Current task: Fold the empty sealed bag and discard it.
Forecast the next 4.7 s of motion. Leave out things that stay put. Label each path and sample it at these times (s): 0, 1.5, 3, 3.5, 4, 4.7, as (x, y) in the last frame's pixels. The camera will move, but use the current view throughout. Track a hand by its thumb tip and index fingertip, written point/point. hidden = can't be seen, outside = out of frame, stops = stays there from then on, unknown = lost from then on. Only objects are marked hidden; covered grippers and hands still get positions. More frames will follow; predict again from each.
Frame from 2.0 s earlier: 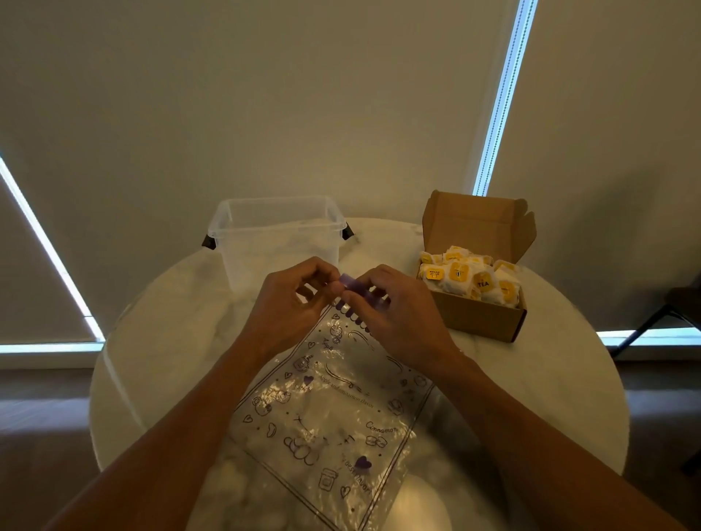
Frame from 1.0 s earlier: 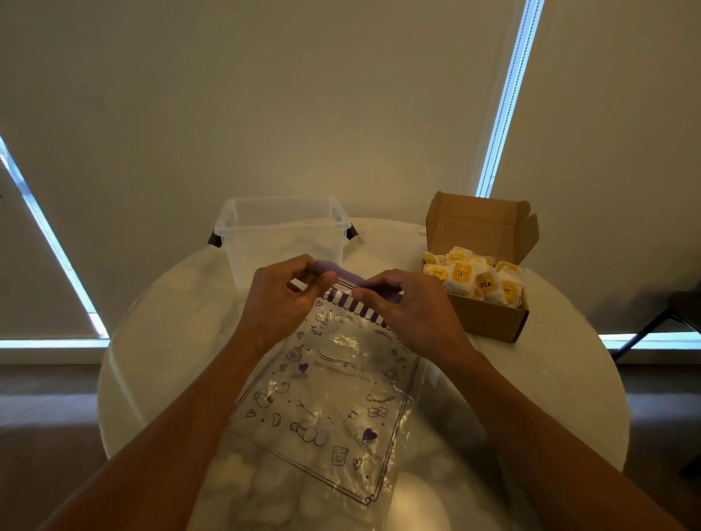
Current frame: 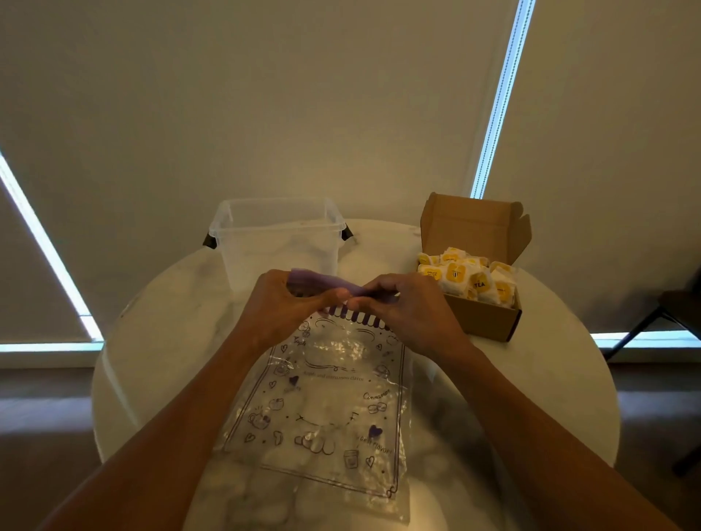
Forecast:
clear zip bag with purple print: (326, 389) (322, 372) (329, 387) (346, 392) (377, 384) (363, 397)
left hand: (340, 293)/(343, 284) (323, 276)/(325, 266) (337, 284)/(343, 275) (348, 288)/(357, 278) (352, 290)/(359, 279) (346, 289)/(358, 282)
right hand: (353, 298)/(356, 288) (374, 285)/(382, 280) (368, 293)/(372, 273) (364, 293)/(370, 273) (367, 301)/(368, 280) (362, 293)/(363, 289)

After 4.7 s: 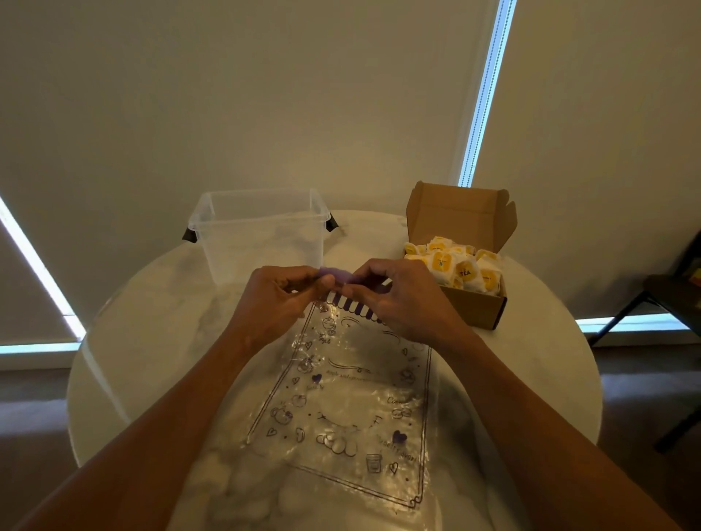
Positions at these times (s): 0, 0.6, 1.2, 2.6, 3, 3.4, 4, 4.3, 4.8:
clear zip bag with purple print: (348, 389) (316, 351) (350, 332) (349, 332) (339, 328) (340, 328) (338, 326) (338, 328) (334, 321)
left hand: (329, 280)/(342, 273) (279, 250)/(287, 250) (282, 253)/(289, 239) (292, 277)/(300, 265) (288, 258)/(300, 252) (277, 261)/(298, 257) (275, 261)/(298, 262) (296, 260)/(302, 261) (296, 262)/(293, 256)
right hand: (345, 284)/(348, 280) (373, 271)/(373, 262) (403, 249)/(398, 236) (399, 259)/(391, 254) (399, 261)/(387, 257) (405, 266)/(382, 265) (387, 263)/(380, 252) (387, 264)/(381, 254) (382, 261)/(381, 256)

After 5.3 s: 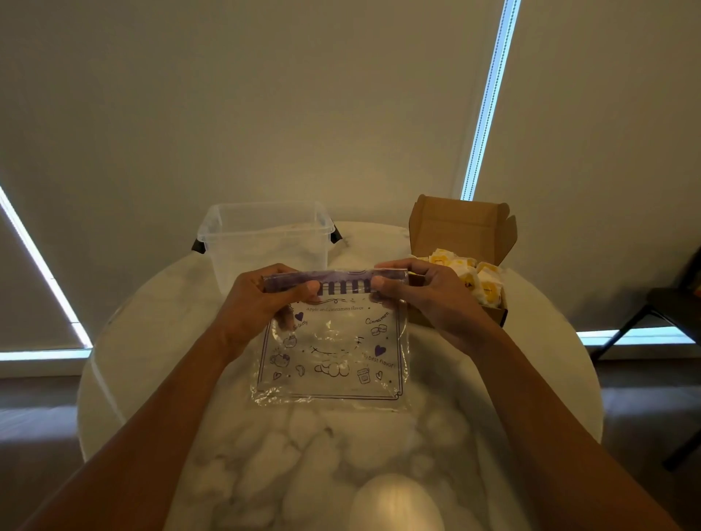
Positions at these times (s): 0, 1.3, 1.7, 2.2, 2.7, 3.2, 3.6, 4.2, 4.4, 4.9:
clear zip bag with purple print: (333, 337) (336, 328) (333, 320) (333, 322) (341, 333) (339, 321) (333, 316) (346, 305) (346, 305) (342, 311)
left hand: (311, 284)/(313, 279) (291, 268)/(311, 269) (304, 288)/(300, 281) (289, 295)/(307, 287) (307, 311)/(314, 294) (308, 297)/(309, 281) (295, 299)/(310, 290) (310, 305)/(316, 291) (309, 304)/(311, 291) (302, 301)/(313, 301)
right hand: (383, 282)/(380, 270) (383, 282)/(380, 273) (379, 294)/(377, 270) (391, 298)/(374, 288) (385, 311)/(379, 293) (382, 306)/(381, 296) (382, 308)/(372, 298) (381, 307)/(381, 281) (381, 307)/(378, 289) (377, 314)/(372, 298)

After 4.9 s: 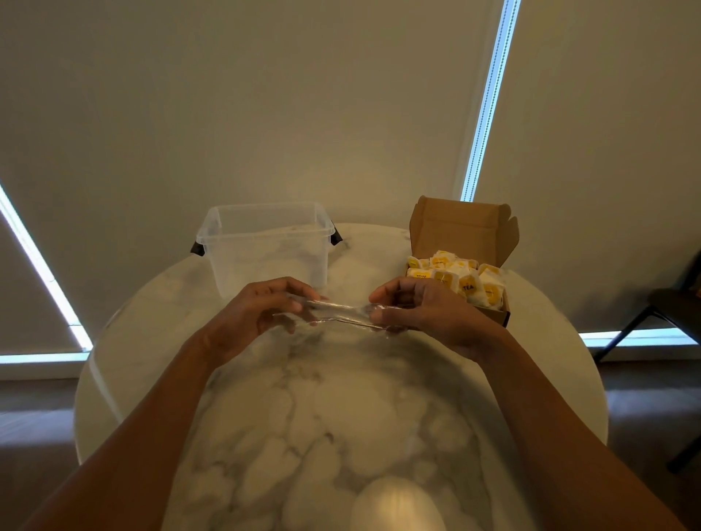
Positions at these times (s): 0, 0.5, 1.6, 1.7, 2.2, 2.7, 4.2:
clear zip bag with purple print: (342, 313) (345, 331) (346, 306) (346, 303) (343, 307) (344, 316) (91, 407)
left hand: (301, 304)/(313, 304) (320, 335)/(322, 327) (316, 318)/(325, 296) (311, 312)/(323, 296) (308, 309)/(325, 292) (311, 326)/(317, 311) (71, 414)/(58, 412)
right hand: (377, 317)/(372, 301) (373, 331)/(365, 311) (384, 307)/(372, 294) (384, 304)/(371, 293) (383, 298)/(369, 298) (379, 324)/(371, 300) (103, 404)/(119, 391)

